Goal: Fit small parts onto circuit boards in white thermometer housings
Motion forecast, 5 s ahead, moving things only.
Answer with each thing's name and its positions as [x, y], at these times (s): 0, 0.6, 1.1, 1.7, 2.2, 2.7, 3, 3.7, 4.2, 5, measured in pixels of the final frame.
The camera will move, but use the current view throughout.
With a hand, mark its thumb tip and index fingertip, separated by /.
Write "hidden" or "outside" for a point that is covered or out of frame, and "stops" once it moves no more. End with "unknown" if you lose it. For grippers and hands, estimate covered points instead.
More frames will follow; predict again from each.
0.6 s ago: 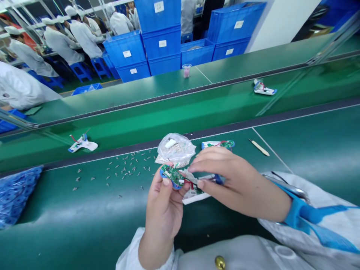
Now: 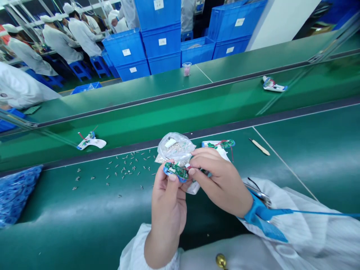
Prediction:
white thermometer housing with circuit board: [192, 182] [191, 171] [207, 194] [210, 198] [203, 193] [222, 118] [242, 96] stops
white thermometer housing with circuit board: [92, 141] [92, 141] [92, 141] [92, 141] [92, 141] [92, 141] [92, 141] [140, 185] [203, 242] [210, 227]
left hand: [174, 168]/[174, 164] [183, 174]/[175, 160] [190, 190]/[187, 165] [194, 196]/[189, 166] [202, 198]/[191, 169] [191, 191]/[177, 164] [199, 204]/[193, 181] [164, 189]/[169, 182] [164, 196]/[171, 174] [168, 190]/[175, 179]
right hand: [191, 166]/[190, 175] [190, 153]/[187, 165] [200, 177]/[217, 196] [199, 178]/[221, 200] [209, 185]/[224, 201] [225, 103]/[223, 110] [208, 106]/[211, 107] unknown

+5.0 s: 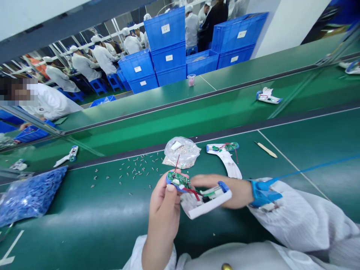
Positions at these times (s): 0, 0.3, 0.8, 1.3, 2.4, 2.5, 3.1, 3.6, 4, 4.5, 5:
white thermometer housing with circuit board: [204, 200] hidden [222, 160] [200, 161] [210, 158] [212, 160] [214, 166] [213, 170] [212, 161] [207, 170] [209, 169]
left hand: [173, 180]/[180, 172] [184, 182]/[187, 172] [190, 167]/[192, 167] [182, 164]/[181, 166] [194, 176]/[198, 179] [195, 178]/[199, 180] [197, 181]/[201, 185] [199, 183]/[202, 187] [194, 181]/[189, 165] [204, 194]/[190, 172] [199, 188]/[190, 165]
right hand: [200, 203]/[189, 192] [200, 173]/[194, 175] [198, 161]/[204, 172] [189, 173]/[185, 177] [203, 169]/[209, 185] [204, 171]/[212, 188] [206, 174]/[218, 190] [208, 176]/[219, 192] [206, 173]/[212, 186] [208, 176]/[217, 190] [205, 173]/[212, 186]

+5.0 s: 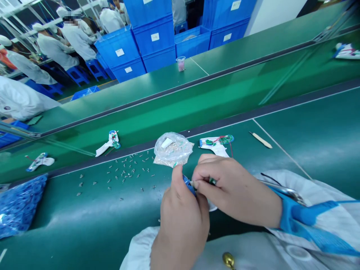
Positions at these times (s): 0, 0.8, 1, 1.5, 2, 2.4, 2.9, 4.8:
white thermometer housing with circuit board: [201, 194] [254, 76] stops
white thermometer housing with circuit board: [215, 145] [215, 145] [216, 144] [213, 152] [210, 178] [212, 182] [209, 177] [231, 71]
left hand: [192, 193]/[181, 168] [204, 192]/[193, 168] [210, 199]/[202, 174] [191, 179]/[192, 180] [183, 179]/[188, 164] [193, 189]/[190, 166] [183, 188]/[184, 167] [182, 179]/[186, 179]
right hand: [198, 178]/[206, 195] [221, 146]/[228, 140] [216, 164]/[226, 157] [226, 166]/[219, 153] [222, 181]/[209, 166] [220, 182]/[213, 169] [226, 188]/[217, 170] unknown

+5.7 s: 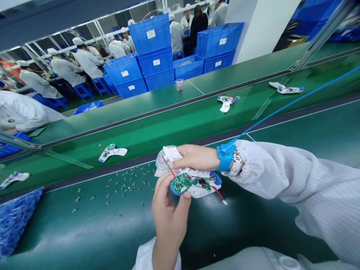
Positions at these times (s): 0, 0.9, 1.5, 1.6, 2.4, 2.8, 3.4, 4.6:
white thermometer housing with circuit board: [191, 180] [191, 204] [178, 192] [179, 192] [196, 202] [205, 207] [209, 208] [206, 202]
left hand: [185, 186]/[176, 175] [175, 184]/[169, 182] [164, 178]/[162, 181] [164, 179]/[163, 180] [179, 197]/[173, 177] [186, 203]/[179, 179] [187, 205]/[180, 180] [195, 210]/[186, 186]
right hand: [169, 165]/[175, 169] [178, 167]/[180, 172] [184, 186]/[177, 191] [183, 181]/[179, 189] [192, 184]/[210, 200] [196, 192]/[223, 199] [195, 193]/[218, 205] [199, 195]/[215, 206]

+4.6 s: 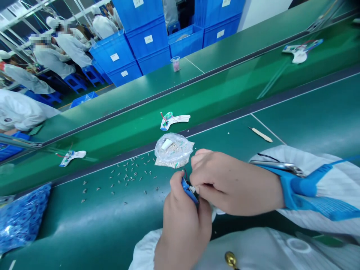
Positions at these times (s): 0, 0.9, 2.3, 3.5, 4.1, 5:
white thermometer housing with circuit board: [201, 199] hidden [314, 40] stops
white thermometer housing with circuit board: [174, 120] [174, 120] [219, 235] [190, 183] hidden hidden
left hand: [195, 196]/[185, 174] [205, 194]/[196, 167] [177, 186]/[187, 171] [183, 177]/[179, 164] [191, 188]/[188, 168] [199, 192]/[183, 161]

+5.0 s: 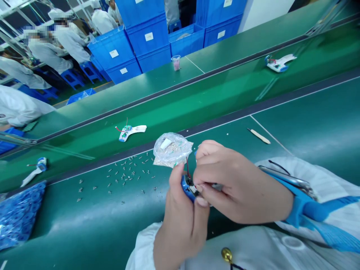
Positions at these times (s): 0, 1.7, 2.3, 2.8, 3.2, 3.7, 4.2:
white thermometer housing with circuit board: [132, 132] [153, 126] [190, 164] [198, 186] [187, 185] [191, 194] [188, 199]
left hand: [198, 194]/[183, 163] [191, 193]/[190, 175] [174, 171]/[182, 167] [181, 182]/[184, 172] [179, 187]/[178, 176] [190, 189]/[186, 185] [175, 184]/[179, 174]
right hand: [200, 179]/[215, 196] [156, 127]/[157, 124] [196, 184]/[189, 190] [216, 220]/[199, 223] [190, 162]/[187, 163] [178, 180]/[190, 190] [185, 183]/[181, 188]

